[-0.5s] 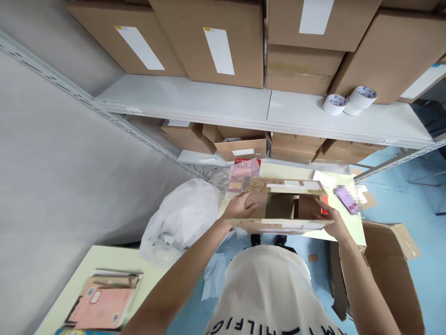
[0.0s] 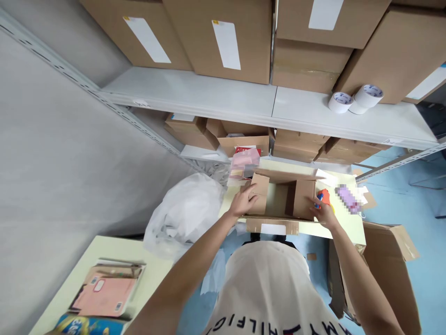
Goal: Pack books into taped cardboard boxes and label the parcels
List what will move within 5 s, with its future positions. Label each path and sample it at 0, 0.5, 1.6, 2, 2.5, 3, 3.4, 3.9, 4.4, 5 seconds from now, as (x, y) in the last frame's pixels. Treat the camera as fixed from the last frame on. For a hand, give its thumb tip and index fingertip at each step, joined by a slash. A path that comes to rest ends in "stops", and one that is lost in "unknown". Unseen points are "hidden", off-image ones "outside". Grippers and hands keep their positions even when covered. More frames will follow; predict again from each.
orange and blue tape dispenser: (323, 199) (323, 199) (323, 199) (324, 199) (332, 195) (306, 187) (304, 191) (304, 196) (298, 194) (298, 194)
left hand: (257, 196)/(257, 184) (245, 223)/(250, 198) (274, 219)/(274, 190) (280, 217)/(276, 191) (281, 212)/(277, 190) (282, 200)/(282, 193) (292, 185)/(288, 186) (254, 191)/(248, 188) (252, 195)/(240, 184) (251, 187)/(250, 191)
right hand: (308, 207)/(307, 196) (313, 230)/(308, 207) (302, 212)/(310, 194) (320, 203)/(324, 202) (334, 203)/(335, 196) (314, 172)/(310, 183) (311, 177)/(309, 186) (306, 182)/(315, 195) (303, 182)/(305, 189) (303, 182)/(305, 189)

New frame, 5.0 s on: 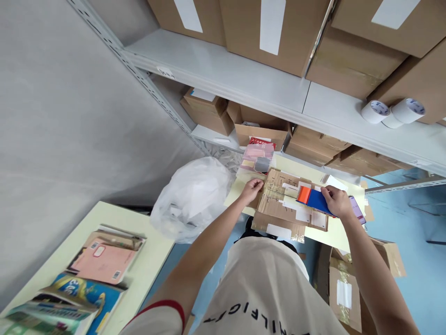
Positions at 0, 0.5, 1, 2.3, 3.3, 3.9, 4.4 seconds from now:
orange and blue tape dispenser: (314, 198) (311, 199) (316, 198) (345, 215) (356, 213) (343, 221) (341, 224)
left hand: (265, 182)/(262, 186) (264, 177)/(261, 174) (279, 213)/(280, 174) (320, 232)/(324, 201) (326, 231)/(327, 208) (329, 227)/(329, 210) (259, 200)/(254, 188)
right hand: (321, 187)/(320, 195) (319, 187)/(318, 194) (322, 186)/(323, 195) (344, 209)/(341, 212) (338, 208)/(337, 206) (344, 225)/(344, 217) (324, 232)/(330, 219)

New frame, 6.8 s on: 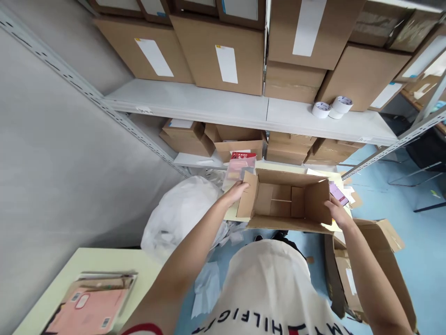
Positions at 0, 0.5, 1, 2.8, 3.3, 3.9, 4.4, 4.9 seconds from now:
brown cardboard box with white labels: (287, 200) (288, 198) (292, 195) (294, 201) (296, 200) (289, 217) (289, 217) (288, 202)
red book with translucent pouch: (240, 166) (240, 166) (240, 166) (239, 166) (218, 153) (291, 165) (297, 178) (291, 191)
left hand: (250, 186)/(251, 188) (259, 204)/(256, 194) (268, 219)/(255, 191) (236, 171)/(230, 170) (207, 164)/(197, 161) (271, 176)/(265, 163) (284, 177)/(281, 171) (255, 196)/(253, 178)
right hand: (321, 202)/(318, 196) (317, 209)/(320, 206) (296, 218)/(306, 196) (254, 217)/(248, 211) (253, 214)/(248, 202) (303, 175)/(299, 169) (310, 185)/(307, 179) unknown

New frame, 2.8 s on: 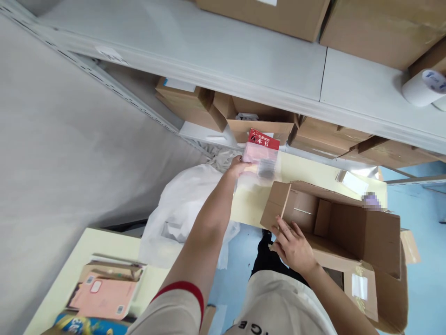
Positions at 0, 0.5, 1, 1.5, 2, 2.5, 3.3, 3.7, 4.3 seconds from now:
brown cardboard box with white labels: (331, 228) (340, 237) (345, 295) (345, 295) (326, 235) (328, 235) (322, 227) (324, 220) (326, 223)
red book with translucent pouch: (260, 156) (240, 171) (421, 268) (375, 239) (340, 230) (321, 226) (321, 226) (321, 226) hidden
left hand: (256, 164)/(248, 160) (222, 185)/(206, 169) (343, 248)/(324, 201) (346, 224)/(333, 201) (281, 212)/(281, 189) (278, 208)/(266, 181) (267, 237)/(287, 221) (280, 218)/(281, 206) (282, 218)/(289, 197)
right hand: (278, 241)/(270, 230) (279, 247)/(274, 228) (419, 273)/(384, 226) (391, 250)/(374, 224) unknown

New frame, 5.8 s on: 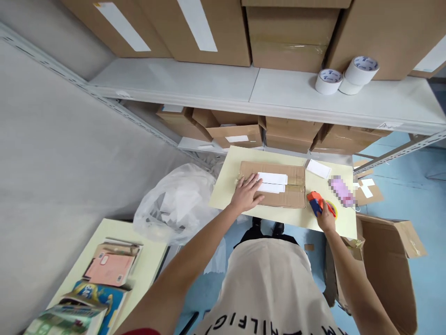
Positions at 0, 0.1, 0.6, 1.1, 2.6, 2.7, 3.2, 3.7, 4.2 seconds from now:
brown cardboard box with white labels: (272, 184) (272, 185) (268, 190) (262, 190) (268, 189) (268, 188) (273, 188) (269, 189) (268, 187)
orange and blue tape dispenser: (319, 204) (323, 195) (263, 181) (264, 182) (279, 185) (280, 183) (309, 187) (318, 193) (329, 195)
left hand: (262, 195)/(264, 180) (262, 196)/(264, 180) (261, 199)/(264, 183) (263, 178)/(270, 180) (247, 187)/(238, 169) (251, 203)/(241, 167) (248, 208)/(251, 172) (270, 215)/(271, 179) (299, 216)/(302, 185)
right hand: (316, 209)/(320, 199) (328, 201)/(331, 191) (280, 168)/(294, 177) (282, 171)/(293, 182) (289, 176)/(298, 185) (290, 175)/(298, 185) (313, 180)/(318, 187) (318, 186)/(320, 194) (327, 190)/(327, 196)

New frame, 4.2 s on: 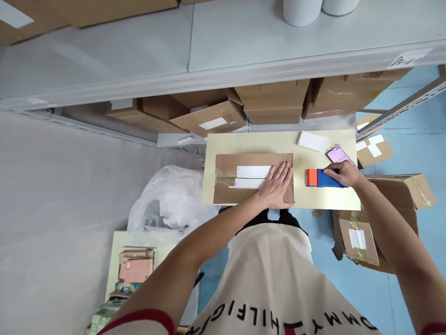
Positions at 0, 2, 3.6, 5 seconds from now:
brown cardboard box with white labels: (254, 179) (244, 176) (237, 171) (242, 163)
orange and blue tape dispenser: (323, 178) (320, 189) stops
left hand: (292, 205)/(292, 169) (202, 193)/(215, 173) (206, 173)/(207, 163) (298, 142)/(296, 147)
right hand: (322, 170)/(324, 175) (275, 192)/(281, 161) unknown

